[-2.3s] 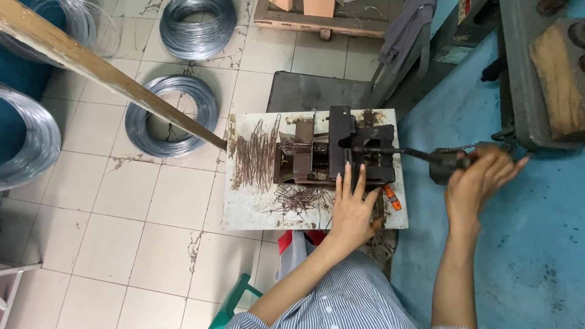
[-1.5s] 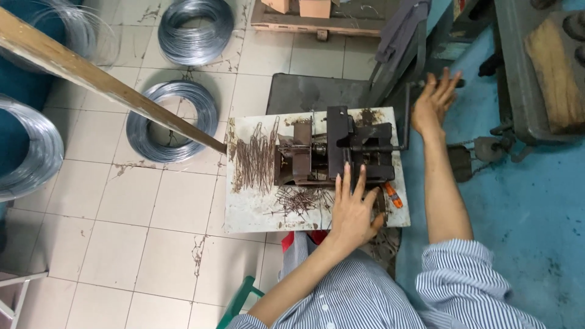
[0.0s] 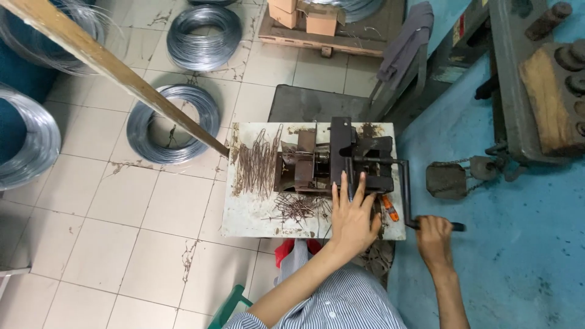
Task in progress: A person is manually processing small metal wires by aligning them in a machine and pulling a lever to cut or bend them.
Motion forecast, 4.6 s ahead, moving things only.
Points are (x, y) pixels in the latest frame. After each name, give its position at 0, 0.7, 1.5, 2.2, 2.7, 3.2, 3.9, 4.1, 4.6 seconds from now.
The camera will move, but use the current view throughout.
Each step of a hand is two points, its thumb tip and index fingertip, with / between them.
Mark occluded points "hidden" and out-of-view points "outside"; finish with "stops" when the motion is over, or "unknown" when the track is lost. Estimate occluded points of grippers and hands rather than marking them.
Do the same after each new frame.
black crank handle: (406, 192) (418, 137) (396, 138) (395, 166) (397, 176) (397, 175) (398, 172) stops
black hinged lever: (347, 163) (347, 161) (344, 161) (345, 163) (347, 164) (347, 177) (337, 64) (334, 62) (338, 68)
left hand: (378, 216)/(373, 195) (379, 219)/(374, 196) (373, 216)/(374, 194) (374, 214)/(370, 193) (376, 216)/(374, 194) (316, 177)/(302, 153) (314, 174)/(310, 155) (311, 176)/(302, 152) (314, 185)/(306, 155)
right hand: (422, 224)/(418, 222) (456, 122)/(457, 100) (403, 120)/(404, 108) (394, 190)/(390, 167) (393, 214)/(395, 195) (342, 218)/(352, 211) (334, 38)/(344, 33) (331, 42)/(348, 27) (397, 124)/(402, 130)

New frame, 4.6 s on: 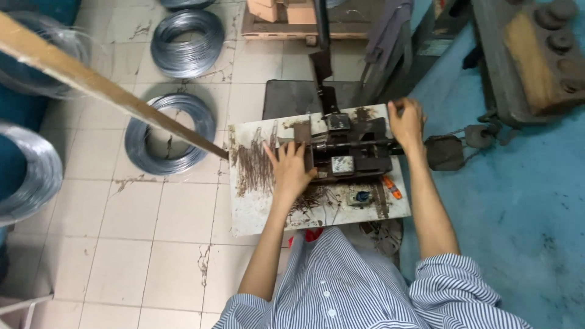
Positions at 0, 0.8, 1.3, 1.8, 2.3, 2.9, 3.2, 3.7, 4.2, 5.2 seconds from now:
hairpin-shaped wire piece: hidden hidden hidden hidden hidden hidden hidden (266, 185) (260, 182) (329, 155)
left hand: (315, 173)/(304, 145) (314, 174)/(304, 146) (314, 173)/(294, 123) (259, 174)/(247, 165) (271, 201)/(259, 191) (270, 209)/(259, 200) (270, 206)/(260, 198) (275, 193)/(266, 187) (274, 183)/(269, 175) (301, 166)/(289, 145)
right hand: (389, 102)/(394, 107) (412, 129)/(404, 136) (406, 120)/(412, 118) (288, 154)/(284, 156) (263, 179)/(264, 176) (265, 176)/(269, 177) (263, 180)/(269, 182) (259, 181)/(270, 182) (262, 186)/(265, 177) (358, 162)/(355, 161)

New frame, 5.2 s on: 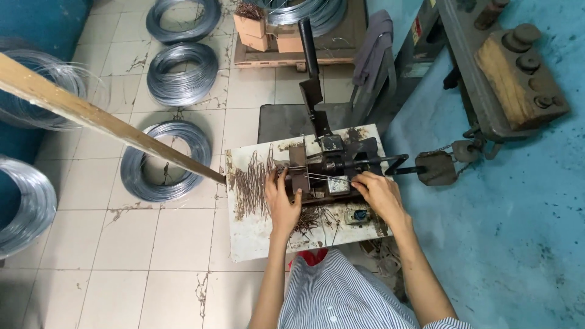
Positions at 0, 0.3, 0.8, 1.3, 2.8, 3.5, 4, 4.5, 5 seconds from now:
hairpin-shaped wire piece: (325, 177) (326, 174) (320, 165) (316, 166) (314, 168) (313, 170) (314, 170) (311, 176) (308, 176)
left hand: (299, 189)/(286, 168) (298, 190)/(286, 167) (297, 189)/(287, 165) (303, 185)/(301, 161) (295, 184)/(298, 163) (295, 191)/(301, 168) (295, 191)/(302, 168) (295, 189)/(303, 167) (322, 185)/(303, 168)
right hand: (355, 183)/(352, 182) (355, 173)/(353, 174) (348, 164)/(346, 161) (337, 167)/(339, 165) (335, 173)/(336, 167) (335, 174)/(337, 172) (335, 175)/(338, 170) (318, 201)/(316, 195) (313, 213)/(311, 201)

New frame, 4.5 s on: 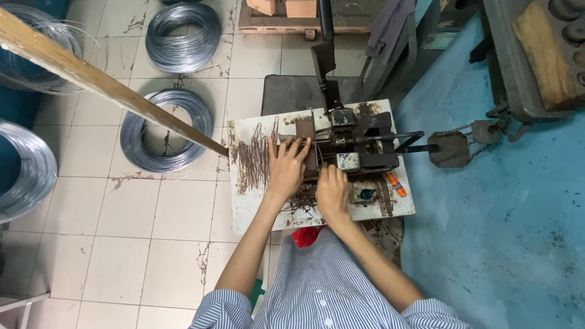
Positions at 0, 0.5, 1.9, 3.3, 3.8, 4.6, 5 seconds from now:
black crank handle: (409, 142) (409, 142) (411, 142) (405, 142) (400, 131) (395, 126) (403, 139)
left hand: (302, 164)/(311, 141) (331, 161)/(311, 142) (324, 175)/(324, 145) (325, 174)/(313, 133) (324, 173)/(312, 137) (326, 173)/(311, 139) (328, 165)/(313, 133)
right hand: (325, 177)/(322, 171) (318, 189)/(317, 178) (409, 124)/(426, 130) (404, 126)/(404, 135) (403, 126)/(398, 144) (396, 127)/(395, 129) (401, 124)/(400, 142)

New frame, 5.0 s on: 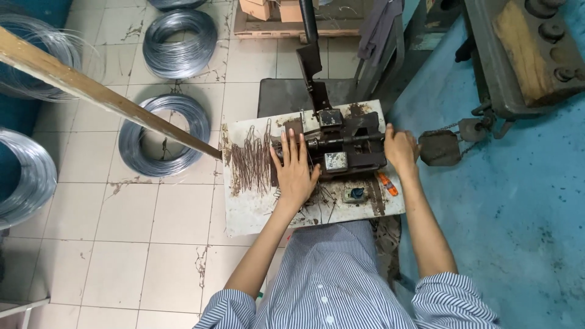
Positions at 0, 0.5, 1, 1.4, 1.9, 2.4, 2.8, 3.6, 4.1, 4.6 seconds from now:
black crank handle: (393, 139) (393, 145) (393, 145) (396, 145) (394, 144) (392, 144) (396, 143) (400, 165) (406, 113) (387, 136)
black hinged lever: (311, 51) (311, 51) (320, 74) (342, 138) (339, 150) (338, 147) stops
left hand: (317, 165)/(301, 134) (321, 102)/(296, 68) (339, 78)/(312, 70) (387, 153)/(376, 154) (368, 230)/(374, 205) (371, 196)/(351, 161) (368, 198)/(364, 163) (376, 189)/(367, 153) (383, 198)/(361, 208) (372, 196)/(363, 200)
right hand: (390, 124)/(391, 141) (380, 127)/(382, 124) (382, 126)/(382, 126) (382, 127)/(382, 128) (385, 128)/(383, 128) (383, 127)/(382, 127) (402, 125)/(390, 125) (446, 200)/(417, 189) (446, 97)/(451, 79) (391, 125)/(391, 112)

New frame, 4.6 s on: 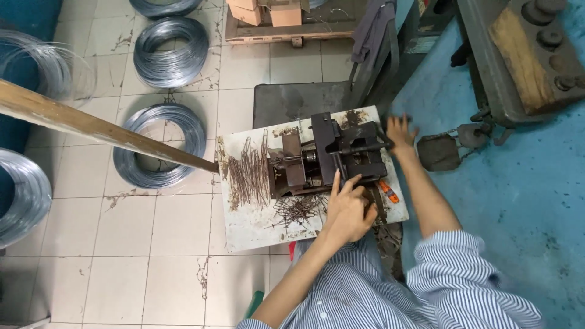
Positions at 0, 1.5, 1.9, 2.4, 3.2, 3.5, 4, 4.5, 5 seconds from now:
black crank handle: (385, 140) (386, 118) (391, 154) (404, 171) (399, 111) (388, 112) (390, 150) (408, 163) (401, 111)
right hand: (388, 128)/(387, 115) (401, 111)/(399, 83) (398, 179)/(394, 162) (432, 204)/(432, 195) (409, 91)/(432, 66) (391, 105)/(405, 74) (391, 173)/(390, 159) (443, 199)/(443, 185) (419, 84)/(443, 66)

